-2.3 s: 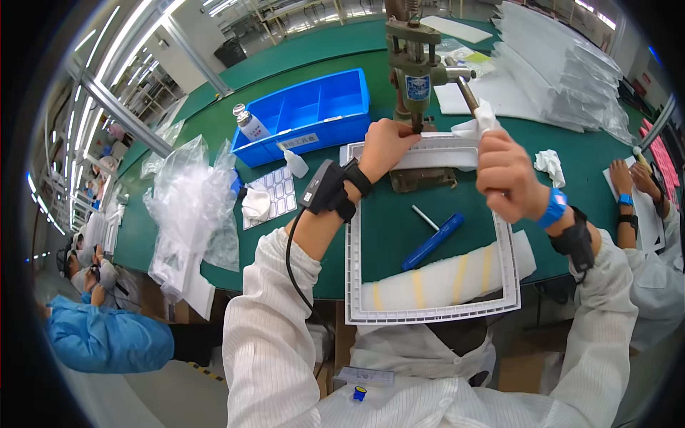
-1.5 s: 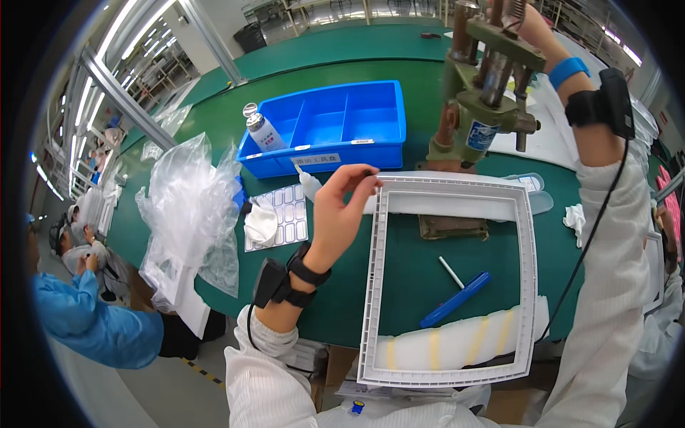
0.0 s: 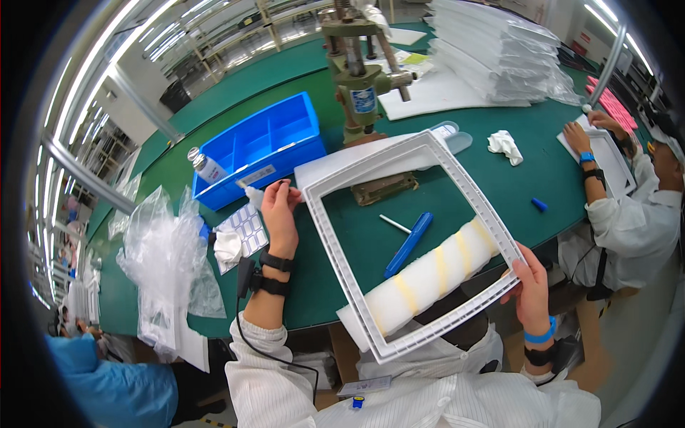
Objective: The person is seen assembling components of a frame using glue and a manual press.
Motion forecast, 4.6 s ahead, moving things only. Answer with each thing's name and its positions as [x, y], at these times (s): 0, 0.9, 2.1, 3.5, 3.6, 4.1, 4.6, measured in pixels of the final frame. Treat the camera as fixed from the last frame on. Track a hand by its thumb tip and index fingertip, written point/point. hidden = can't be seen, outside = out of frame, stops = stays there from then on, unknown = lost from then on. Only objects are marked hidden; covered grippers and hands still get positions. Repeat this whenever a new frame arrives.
white rectangular plastic frame: [412, 244] [405, 228] [394, 208] [394, 208] [394, 208] [397, 214] [392, 215]
small dark metal punch piece: [289, 186] [285, 185] hidden hidden hidden [296, 309] hidden
taped white foam block: [423, 282] [423, 282] [423, 282] [423, 282] [423, 282] [419, 279] [416, 267]
left hand: [284, 184]/[288, 181] [286, 187]/[291, 184] [256, 315]/[261, 309] [310, 333]/[311, 325] [324, 333]/[324, 323] [300, 311]/[300, 301] [289, 306]/[292, 292]
right hand: [517, 261]/[509, 243] [462, 139]/[448, 141] [520, 143]/[508, 144] [509, 266]/[517, 232] [496, 269]/[502, 234] [502, 257]/[501, 246] [475, 261]/[489, 242]

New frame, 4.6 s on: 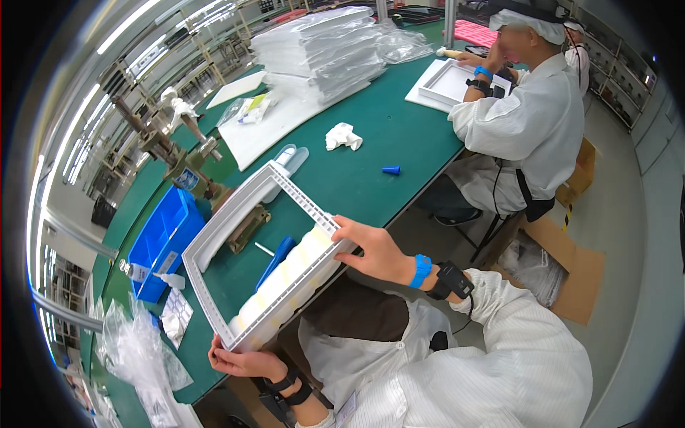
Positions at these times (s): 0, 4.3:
white rectangular plastic frame: [265, 251] [233, 245]
taped white foam block: [287, 287] [254, 279]
left hand: [215, 353]/[213, 343] [227, 211]/[221, 209]
right hand: [339, 258]/[337, 237] [159, 98]/[159, 98]

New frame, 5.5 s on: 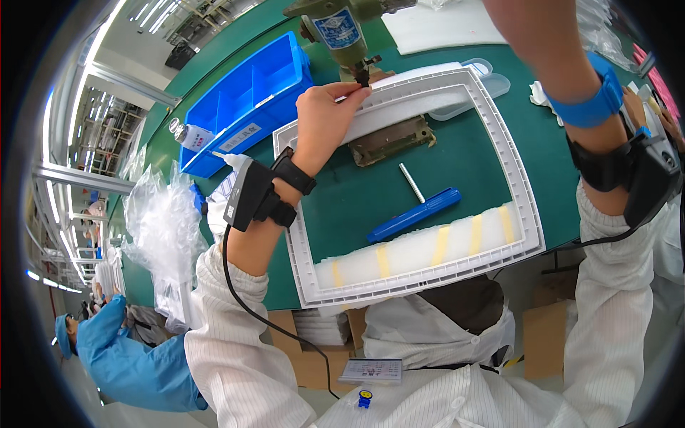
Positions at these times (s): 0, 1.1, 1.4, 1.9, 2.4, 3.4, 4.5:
cloth-wrapped press lever: hidden [447, 44] outside [390, 5] [323, 7] outside [447, 55]
left hand: [368, 91]/[354, 86] [369, 91]/[359, 87] [368, 91]/[358, 85] [369, 90]/[358, 84] [369, 90]/[360, 85] [341, 103]/[333, 97] [371, 95]/[360, 88]

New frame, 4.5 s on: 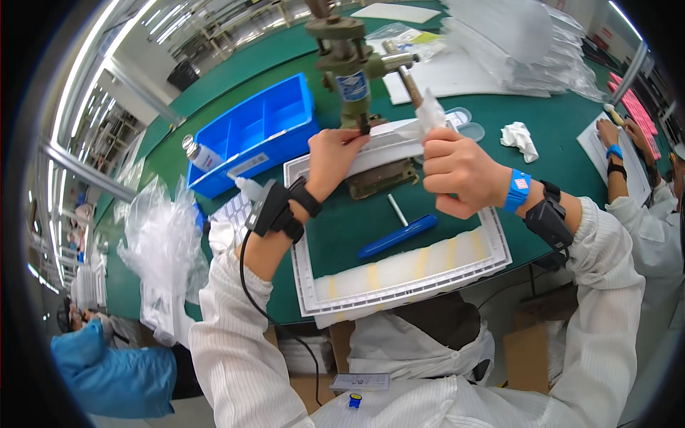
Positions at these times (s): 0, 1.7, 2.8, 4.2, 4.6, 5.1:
white rectangular plastic frame: [396, 217] [396, 217] [412, 232] [446, 277] [437, 279] [406, 232]
small dark metal punch piece: [365, 132] [352, 139] [272, 275] [318, 302] [325, 245] [333, 186]
cloth-wrapped press lever: [430, 112] [350, 21] [392, 33] stops
left hand: [367, 138]/[357, 132] [352, 139]/[351, 136] [271, 276]/[279, 277] [314, 307]/[311, 305] [255, 318]/[256, 314] [327, 348]/[327, 344]
right hand: [445, 192]/[450, 186] outside [522, 195]/[520, 183] [514, 181]/[495, 166] [458, 167]/[441, 161] [406, 131]/[396, 129]

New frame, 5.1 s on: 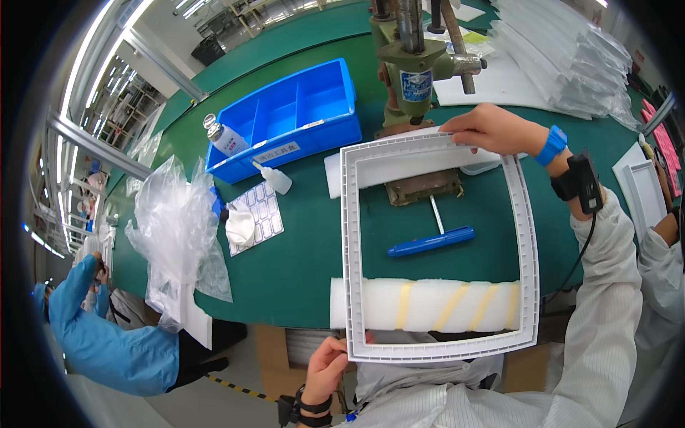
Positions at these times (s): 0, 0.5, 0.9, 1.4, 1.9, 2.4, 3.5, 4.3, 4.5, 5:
small dark metal punch piece: [377, 193] [388, 139] [418, 132] [422, 133] [411, 133] [413, 135] [414, 135] [362, 172] [349, 182] [317, 206]
cloth-wrapped press lever: [452, 21] [452, 21] [456, 40] [462, 38] [515, 62] [512, 128] [491, 136] [455, 9] [462, 21] hidden
left hand: [344, 356]/[345, 352] [385, 148]/[383, 141] [417, 139]/[411, 135] [417, 139]/[410, 136] [411, 141]/[404, 133] [413, 143]/[405, 137] [416, 142]/[406, 135] [316, 196]/[321, 187] [322, 218]/[327, 209] [283, 183]/[263, 171]
right hand: [456, 138]/[444, 133] [487, 88]/[472, 77] outside outside unknown

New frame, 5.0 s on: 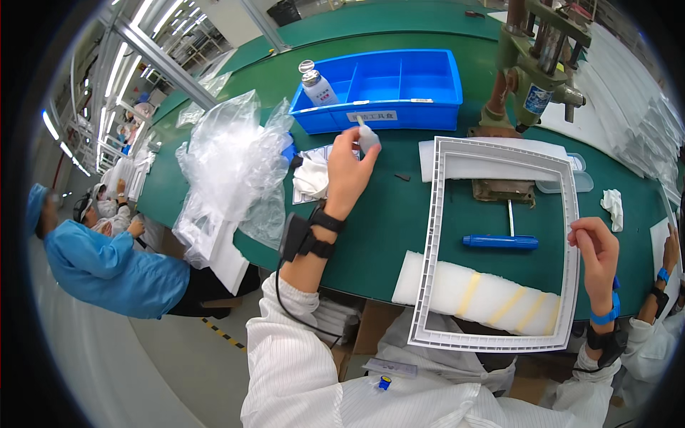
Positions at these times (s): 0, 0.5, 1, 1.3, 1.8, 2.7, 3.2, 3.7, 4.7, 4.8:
white rectangular plastic frame: [499, 244] [499, 244] [499, 244] [498, 247] [495, 260] [501, 264] [496, 271] stops
small glue bottle with nozzle: [367, 138] [492, 192] [529, 228] [559, 230] [582, 334] [510, 380] [513, 389] [524, 392] [530, 389] [529, 388]
left hand: [373, 145]/[356, 128] [490, 203]/[483, 172] [427, 198]/[426, 187] [426, 201]/[429, 194] [383, 236]/[390, 212] [462, 341]/[476, 323] [458, 344]/[473, 325] [449, 343]/[464, 327] stops
right hand: [582, 232]/[575, 227] [514, 227]/[502, 183] [534, 241]/[520, 218] [562, 244]/[547, 223] [582, 348]/[572, 320] [502, 393]/[518, 364] [506, 402]/[521, 371] [517, 406]/[529, 372] [524, 403]/[533, 368] [524, 402]/[532, 368]

